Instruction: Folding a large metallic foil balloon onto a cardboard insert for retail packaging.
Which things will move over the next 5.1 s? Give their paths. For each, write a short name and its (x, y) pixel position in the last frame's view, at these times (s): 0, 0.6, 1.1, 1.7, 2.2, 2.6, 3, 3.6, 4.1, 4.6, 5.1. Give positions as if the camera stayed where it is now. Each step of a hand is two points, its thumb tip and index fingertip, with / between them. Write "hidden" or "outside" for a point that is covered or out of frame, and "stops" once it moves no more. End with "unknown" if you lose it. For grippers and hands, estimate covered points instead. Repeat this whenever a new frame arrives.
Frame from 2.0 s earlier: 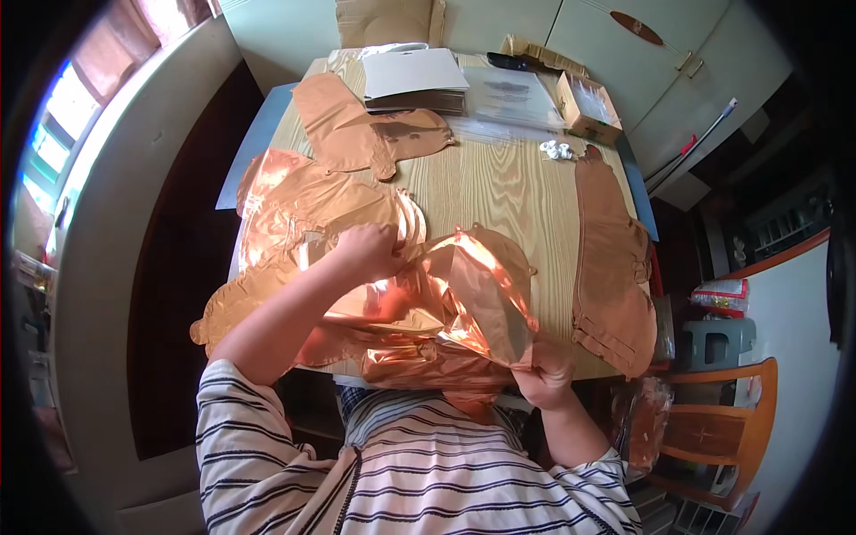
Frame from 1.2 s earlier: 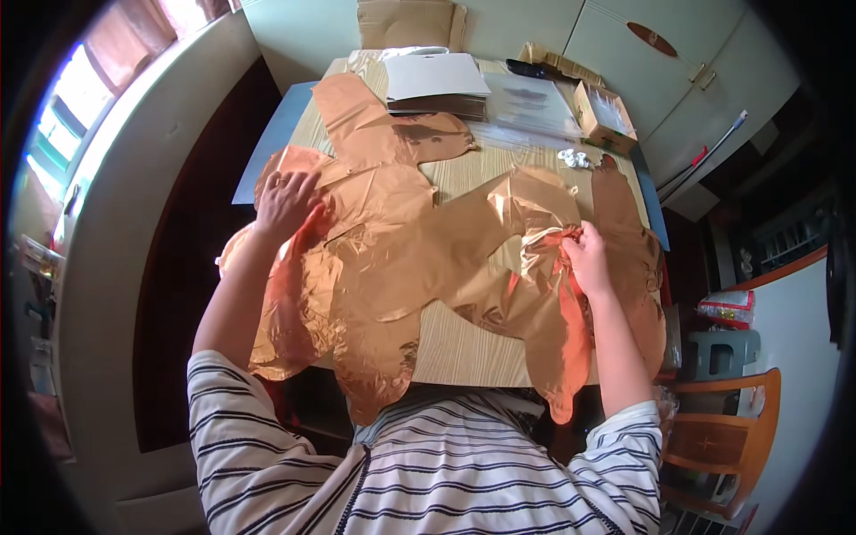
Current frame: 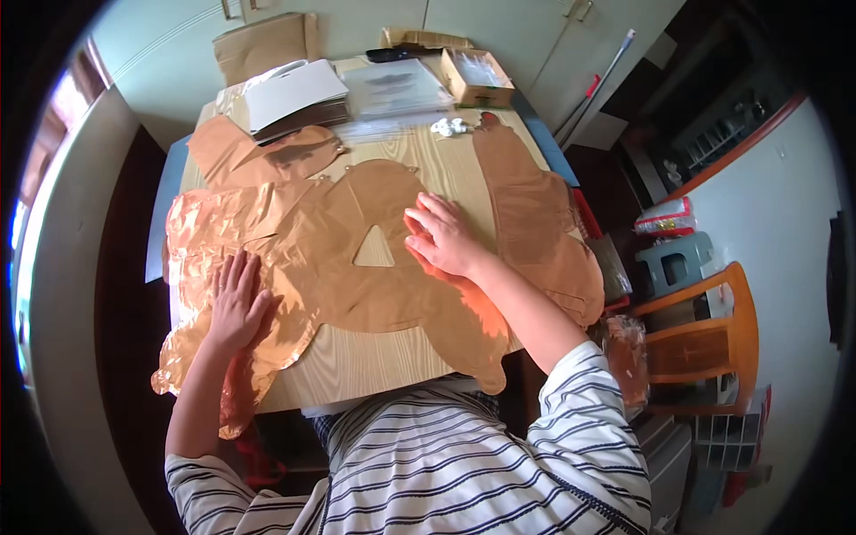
rose-gold foil balloon with rounded lobes: (538, 225) (537, 225) (539, 227) (534, 226) (587, 192) (719, 299) (559, 205) (381, 238) (404, 267) (417, 278) (417, 278)
left hand: (271, 297)/(253, 256) (343, 336)/(337, 289) (470, 213)/(470, 203) (500, 216)/(491, 181) (526, 246)/(515, 192) (519, 255)/(516, 199) (433, 179)/(429, 160) (340, 284)/(342, 260) (335, 274)/(337, 250) (334, 278)/(336, 249) (314, 283)/(312, 257)
right hand: (409, 239)/(410, 211) (502, 181)/(510, 182) (495, 185)/(506, 188) (523, 173)/(521, 178) (606, 185)/(600, 183) (749, 288)/(743, 274) (519, 148)/(518, 156) (378, 211)/(389, 211) (389, 283)/(412, 248) (609, 293)/(608, 296) (560, 296)/(561, 301)

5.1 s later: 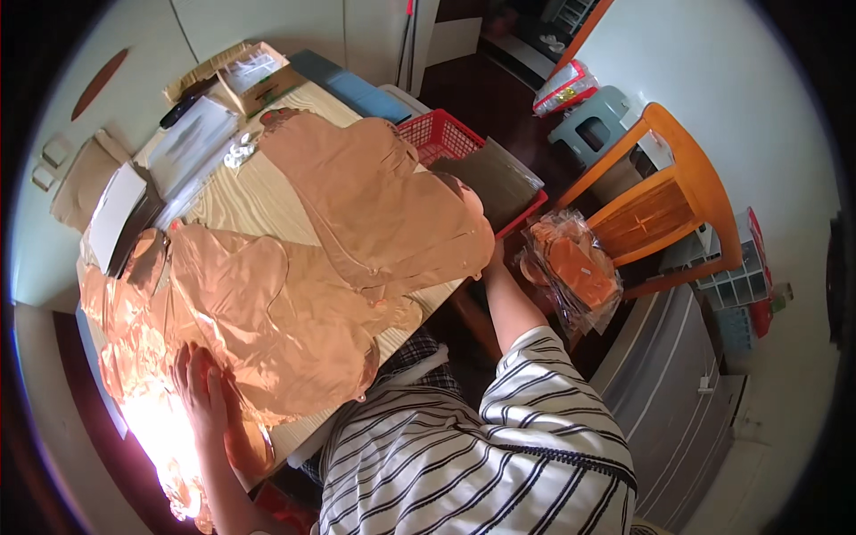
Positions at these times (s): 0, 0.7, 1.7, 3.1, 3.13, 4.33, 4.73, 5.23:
right hand: (468, 228)/(475, 230) (457, 222)/(456, 230) (465, 231)/(458, 235) (478, 235)/(464, 233) (475, 235)/(462, 233) (474, 231)/(481, 237) (480, 245)/(486, 248) (514, 212)/(519, 202)

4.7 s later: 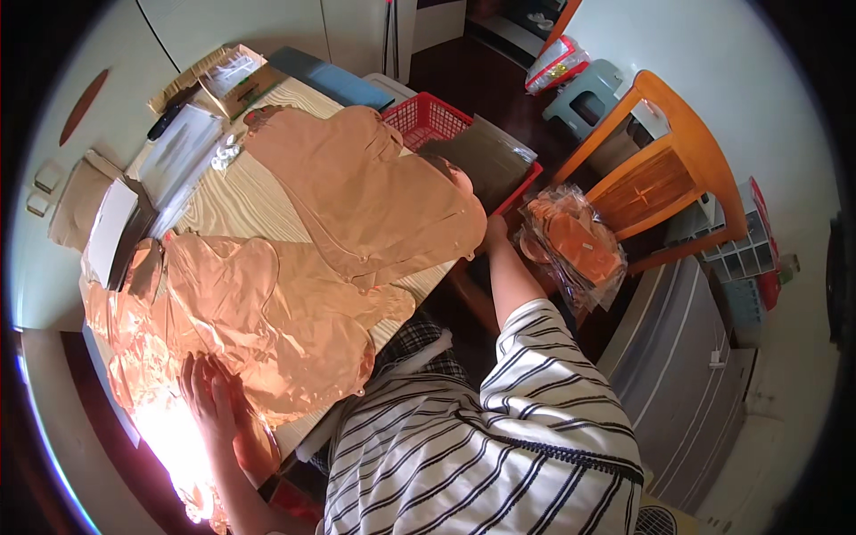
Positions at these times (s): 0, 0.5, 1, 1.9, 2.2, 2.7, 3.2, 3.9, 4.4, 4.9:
left hand: (215, 378)/(200, 356) (222, 398)/(199, 377) (241, 408)/(212, 385) (162, 351)/(144, 341) (164, 360)/(145, 350) (154, 331)/(140, 315) (146, 319)/(140, 314) (148, 311)/(143, 309) (146, 322)/(137, 315) (143, 313)/(139, 313)
right hand: (476, 227)/(483, 230) (504, 191)/(510, 180) (284, 328)/(256, 299) (161, 281)/(157, 268) (158, 296)/(155, 281) (145, 285)/(153, 278) (148, 287)/(146, 280) (151, 302)/(151, 299) (149, 300)/(152, 291) (146, 294)/(148, 289)

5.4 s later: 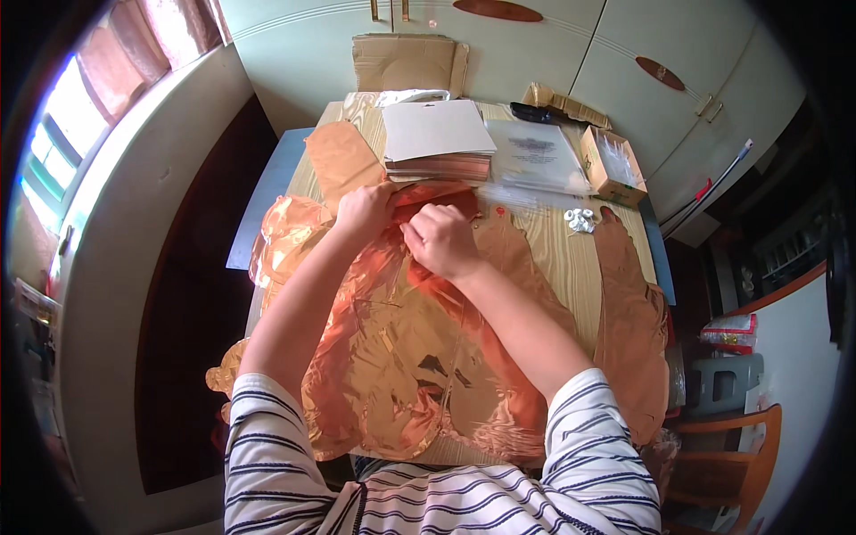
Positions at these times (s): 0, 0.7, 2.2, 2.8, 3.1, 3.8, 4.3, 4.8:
rose-gold foil balloon with red valve: (388, 194) (206, 104) (510, 375) (507, 378) (507, 381) (507, 385) (517, 388) (516, 378)
left hand: (397, 199)/(388, 198) (164, 95)/(166, 100) (452, 419)/(452, 393) (447, 407)/(446, 387) (461, 395)/(470, 376) (470, 404)/(484, 380) (494, 400)/(509, 380) (508, 405)/(525, 393)
right hand: (406, 224)/(418, 226) (405, 236)/(416, 204) (534, 440)/(535, 427) (526, 450)/(527, 437) (523, 455)/(524, 440) (556, 453)/(536, 455) (560, 445)/(551, 453) (556, 445)/(551, 454)

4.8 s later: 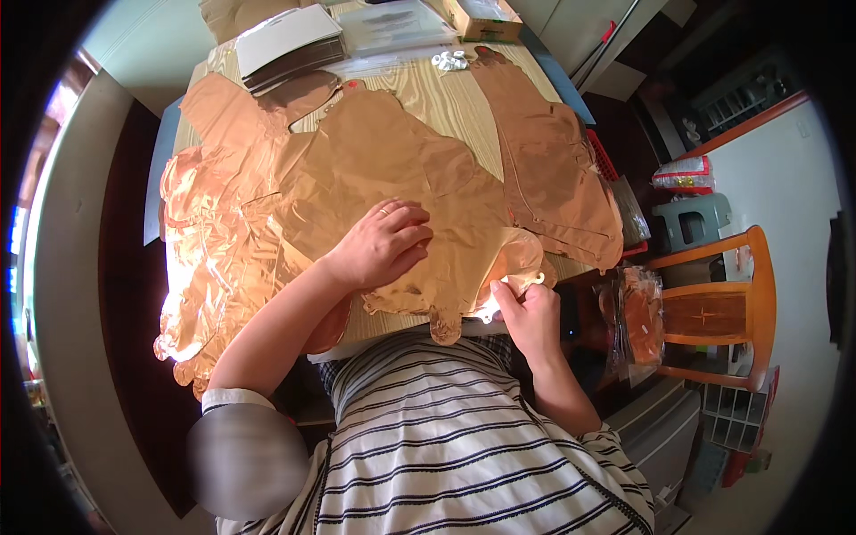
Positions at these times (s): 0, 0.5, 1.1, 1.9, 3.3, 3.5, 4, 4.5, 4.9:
rose-gold foil balloon with red valve: (404, 207) (390, 199) (389, 201) (384, 196) (390, 208) (394, 201) (393, 197) (393, 195) (384, 197)
left hand: (420, 249)/(432, 230) (419, 259)/(436, 220) (409, 263)/(433, 220) (409, 250)/(436, 216) (419, 272)/(443, 234) (416, 264)/(436, 224) (391, 246)/(399, 203) (392, 245)/(402, 201) (351, 225)/(337, 188)
right hand: (495, 281)/(497, 295) (444, 311)/(445, 297) (455, 260)/(451, 229) (443, 267)/(442, 225) (479, 302)/(472, 275) (468, 172)/(477, 156) (430, 157)/(428, 139) (421, 179)/(411, 154) (418, 184)/(407, 153)

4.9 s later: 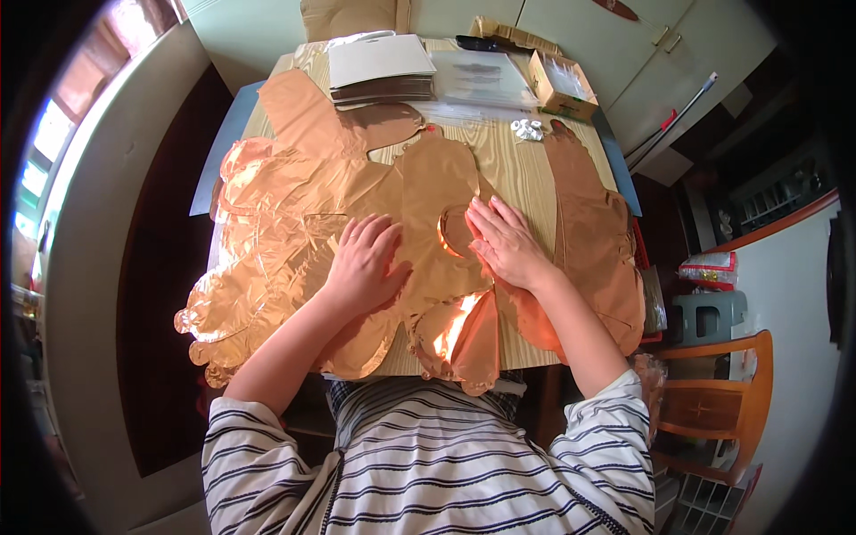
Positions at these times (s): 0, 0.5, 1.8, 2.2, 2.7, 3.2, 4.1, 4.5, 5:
rose-gold foil balloon with rounded lobes: (522, 301) (522, 301) (514, 304) (511, 268) (514, 284) (515, 301) (519, 316) stops
rose-gold foil balloon with red valve: (441, 247) (456, 259) stops
left hand: (407, 267)/(403, 229) (409, 275)/(409, 232) (405, 266)/(408, 224) (464, 260)/(474, 238) (461, 262)/(473, 239) (464, 269)/(471, 237) (468, 275)/(471, 236) (468, 272)/(472, 237) (468, 280)/(471, 237)
right hand: (475, 243)/(472, 211) (495, 259)/(493, 226) (488, 248)/(488, 216) (488, 250)/(487, 216) (494, 248)/(502, 208) (536, 375)/(552, 386) (523, 339)/(527, 322) (491, 339)/(499, 308) (498, 336)/(510, 303)

